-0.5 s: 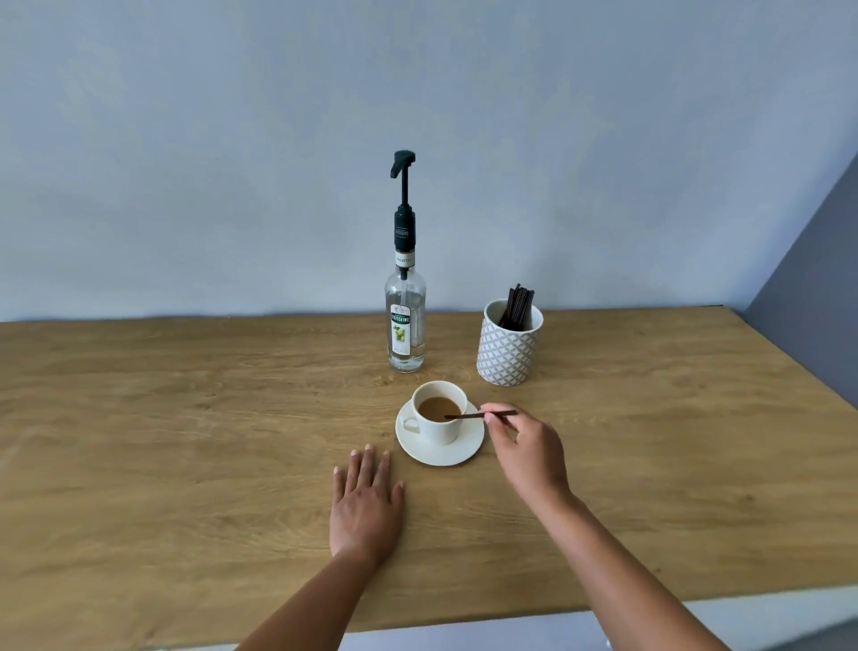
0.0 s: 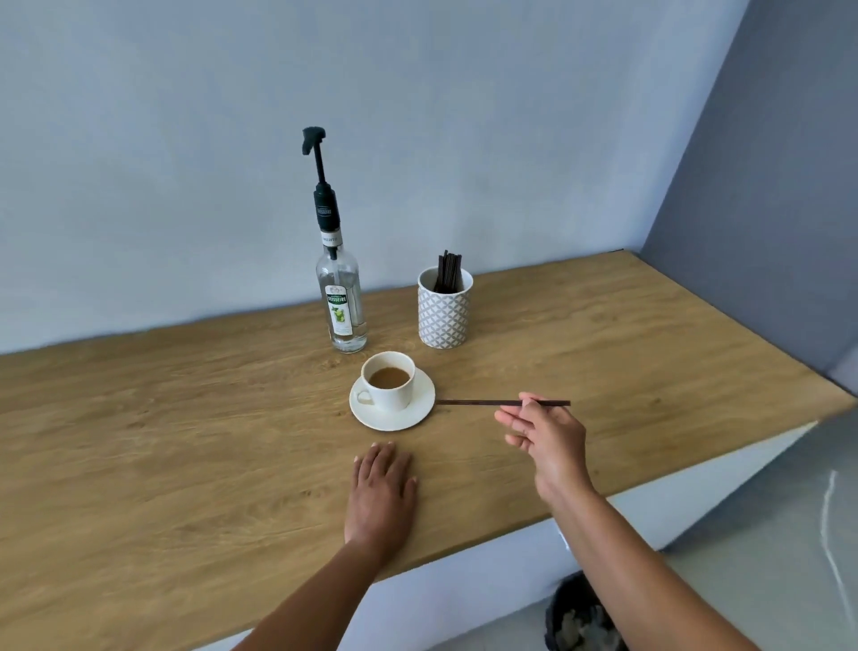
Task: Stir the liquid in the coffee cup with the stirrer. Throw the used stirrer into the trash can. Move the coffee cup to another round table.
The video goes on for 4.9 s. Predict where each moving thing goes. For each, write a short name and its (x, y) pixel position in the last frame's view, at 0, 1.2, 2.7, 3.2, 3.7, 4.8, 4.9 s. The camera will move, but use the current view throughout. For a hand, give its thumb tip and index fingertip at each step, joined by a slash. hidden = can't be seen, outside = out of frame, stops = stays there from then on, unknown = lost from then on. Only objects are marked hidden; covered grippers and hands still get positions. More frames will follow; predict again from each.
dark brown stirrer: (504, 403) (735, 643) hidden hidden hidden hidden hidden
left hand: (411, 473)/(406, 448) (586, 459)/(563, 433) (529, 498)/(530, 479) (356, 436)/(354, 419) (354, 404)/(342, 390) (359, 406)/(368, 392) (357, 408)/(368, 392)
right hand: (526, 403)/(519, 398) outside/(741, 638) (591, 457)/(581, 446) (460, 389)/(450, 386) (433, 376)/(432, 366) (421, 382)/(423, 372) (421, 382)/(423, 372)

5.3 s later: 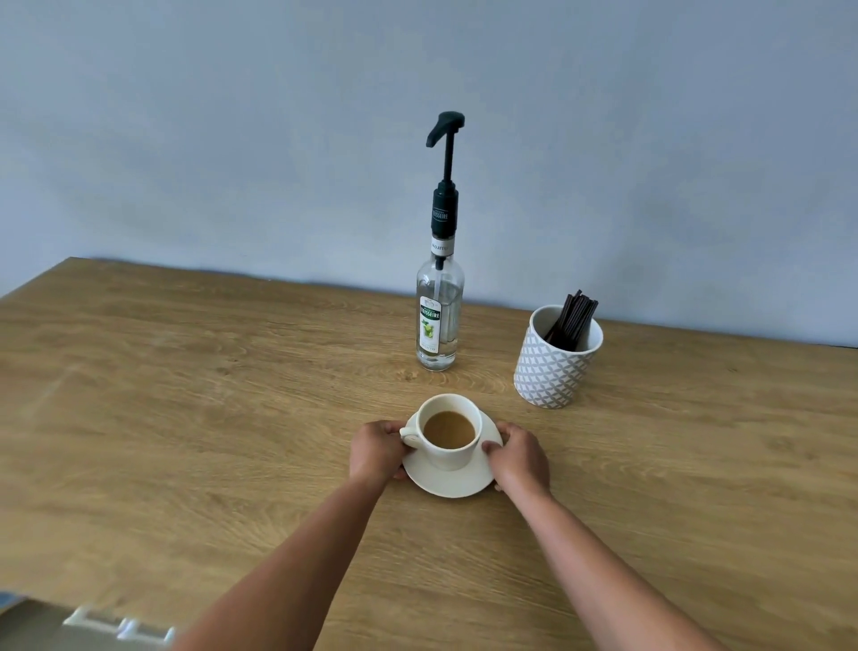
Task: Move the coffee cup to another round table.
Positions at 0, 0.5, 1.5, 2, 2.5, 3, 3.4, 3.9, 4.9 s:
white coffee cup with saucer: (450, 443) (394, 454) outside hidden hidden hidden hidden hidden hidden
left hand: (396, 449)/(419, 432) (339, 472)/(356, 457) outside unknown
right hand: (486, 439)/(491, 426) (433, 445)/(431, 429) outside unknown

